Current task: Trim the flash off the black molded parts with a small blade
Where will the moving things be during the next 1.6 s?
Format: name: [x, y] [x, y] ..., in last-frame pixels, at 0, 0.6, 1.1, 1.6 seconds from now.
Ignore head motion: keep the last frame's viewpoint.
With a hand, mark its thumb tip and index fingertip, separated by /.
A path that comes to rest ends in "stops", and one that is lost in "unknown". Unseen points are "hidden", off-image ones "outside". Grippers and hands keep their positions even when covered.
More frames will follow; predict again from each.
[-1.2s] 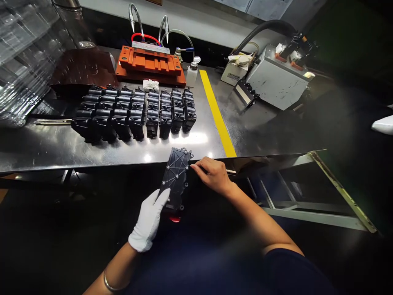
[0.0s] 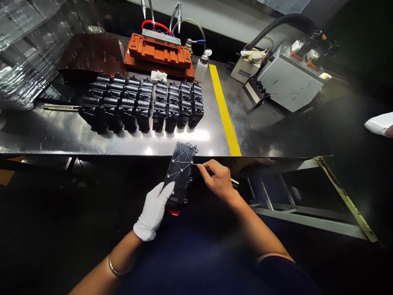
black molded plastic housing: [179, 173] [178, 174] [179, 174] [164, 194]
small trimming blade with thin handle: [216, 174] [215, 172] [213, 177] [203, 186]
left hand: [174, 183]/[175, 190] [174, 183]/[175, 191] [175, 184]/[177, 190] [145, 192]/[144, 188]
right hand: [198, 165]/[200, 171] [198, 163]/[200, 169] [196, 167]/[197, 175] [188, 187]/[188, 189]

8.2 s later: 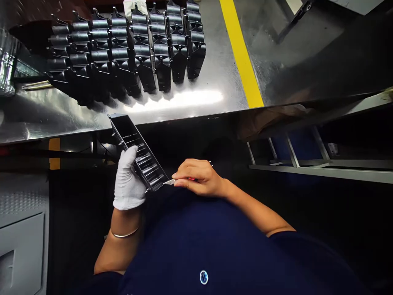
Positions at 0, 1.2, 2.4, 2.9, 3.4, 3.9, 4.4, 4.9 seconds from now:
black molded plastic housing: hidden [160, 193] [166, 186] [169, 188] [169, 165] [171, 169] [165, 162] [164, 173]
small trimming blade with thin handle: [189, 174] [208, 140] [206, 149] [208, 154] [209, 152] [211, 158] [208, 154] [211, 159]
right hand: [174, 184]/[171, 182] [190, 153]/[189, 152] [186, 142]/[184, 150] [183, 151]/[190, 161] [186, 165]/[196, 158] [187, 180]/[202, 167] [194, 162]/[197, 163] [192, 160]/[198, 167]

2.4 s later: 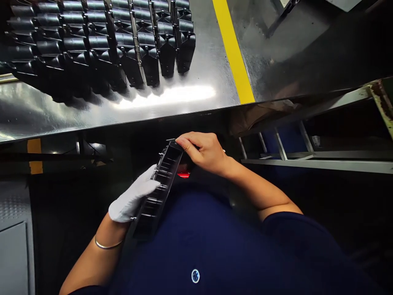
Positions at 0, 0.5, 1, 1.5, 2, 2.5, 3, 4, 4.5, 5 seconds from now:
black molded plastic housing: [158, 187] [162, 188] [162, 164] [164, 169] [157, 162] [157, 172] [164, 180] [160, 178] [161, 180] [173, 156]
small trimming blade with thin handle: [200, 147] [202, 152] [203, 150] [205, 156] [202, 151] [204, 157] [203, 161] [194, 157] [196, 162] [198, 149]
left hand: [160, 179]/[171, 168] [166, 179]/[175, 168] [170, 176]/[147, 154] [172, 184]/[160, 158] [168, 173]/[153, 158] [160, 176]/[153, 162] [162, 183]/[160, 167] [158, 173]/[163, 166] [159, 176]/[163, 167] [148, 157]/[126, 143]
right hand: [178, 141]/[177, 148] [176, 150]/[184, 159] [179, 164]/[189, 156] [180, 180]/[195, 166] [186, 161]/[191, 162] [185, 159]/[191, 165] [187, 173]/[207, 176] [170, 189]/[188, 168] [175, 192]/[198, 172] [180, 154]/[183, 153]

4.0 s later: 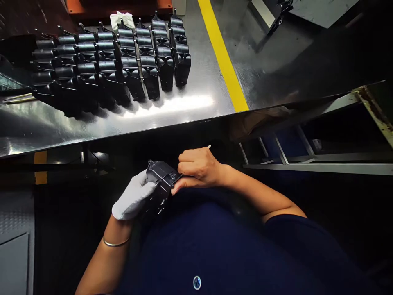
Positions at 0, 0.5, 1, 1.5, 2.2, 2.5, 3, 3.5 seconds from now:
black molded plastic housing: [161, 185] [162, 187] [173, 163] [147, 166] [154, 170] [154, 172] [153, 177] [148, 172]
small trimming blade with thin handle: [193, 163] [195, 168] [196, 156] [184, 166] [186, 163] [192, 159] [189, 161] [193, 180]
left hand: [159, 180]/[164, 173] [160, 183]/[164, 174] [149, 165]/[129, 152] [147, 167]/[149, 159] [151, 168]/[156, 161] [152, 171]/[156, 164] [155, 173]/[156, 170] [155, 183]/[153, 175]
right hand: [170, 195]/[187, 174] [175, 198]/[197, 178] [179, 161]/[183, 160] [171, 165]/[169, 166] [173, 164]/[177, 164] [185, 156]/[188, 161] [180, 160]/[184, 166] [177, 213]/[193, 193]

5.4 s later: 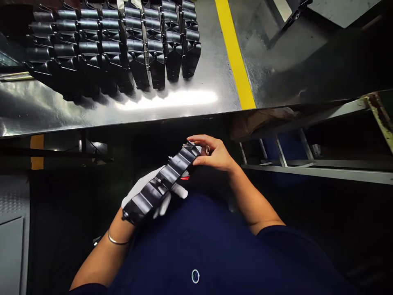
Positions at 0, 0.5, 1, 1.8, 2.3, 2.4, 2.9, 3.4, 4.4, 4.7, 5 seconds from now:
black molded plastic housing: [161, 184] [153, 141] [145, 160] [147, 170] [150, 168] [152, 169] [158, 171] [161, 173] [152, 168] [147, 161] [149, 162]
small trimming blade with thin handle: [207, 149] [200, 148] [192, 152] [194, 169] [195, 161] [197, 161] [199, 149] [202, 145] [205, 156] [187, 150] [188, 158]
right hand: [191, 163]/[187, 139] [182, 148]/[192, 139] [177, 153]/[178, 158] [174, 206]/[186, 183] [171, 186]/[187, 168] [170, 183]/[189, 168] [178, 159]/[185, 158] [179, 160]/[192, 156] [190, 166]/[196, 172] [176, 148]/[172, 156] [174, 154]/[173, 164]

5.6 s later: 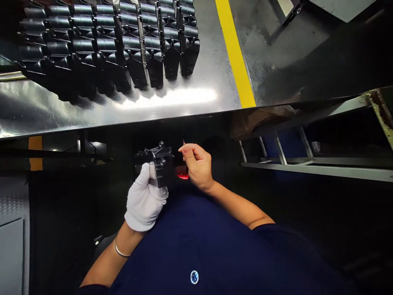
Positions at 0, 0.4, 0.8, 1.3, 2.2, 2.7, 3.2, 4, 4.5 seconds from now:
black molded plastic housing: [154, 165] [149, 168] [149, 168] [146, 168] [148, 168] [143, 174] [117, 167] [136, 168] [129, 169]
small trimming blade with thin handle: [186, 153] [192, 164] [193, 165] [191, 161] [192, 161] [195, 145] [192, 168] [196, 149] [199, 163]
left hand: [148, 167]/[150, 153] [145, 171]/[145, 155] [145, 172]/[149, 154] [145, 172]/[148, 154] [149, 173]/[152, 155] [143, 178]/[135, 170] [153, 174]/[137, 158] [156, 167]/[154, 164] [161, 171]/[157, 169]
right hand: [182, 148]/[176, 155] [180, 163]/[177, 167] [182, 164]/[178, 166] [179, 160]/[175, 162] [177, 159]/[173, 163] [185, 140]/[182, 148] [174, 167]/[177, 177] [184, 150]/[183, 146] [177, 161]/[180, 167]

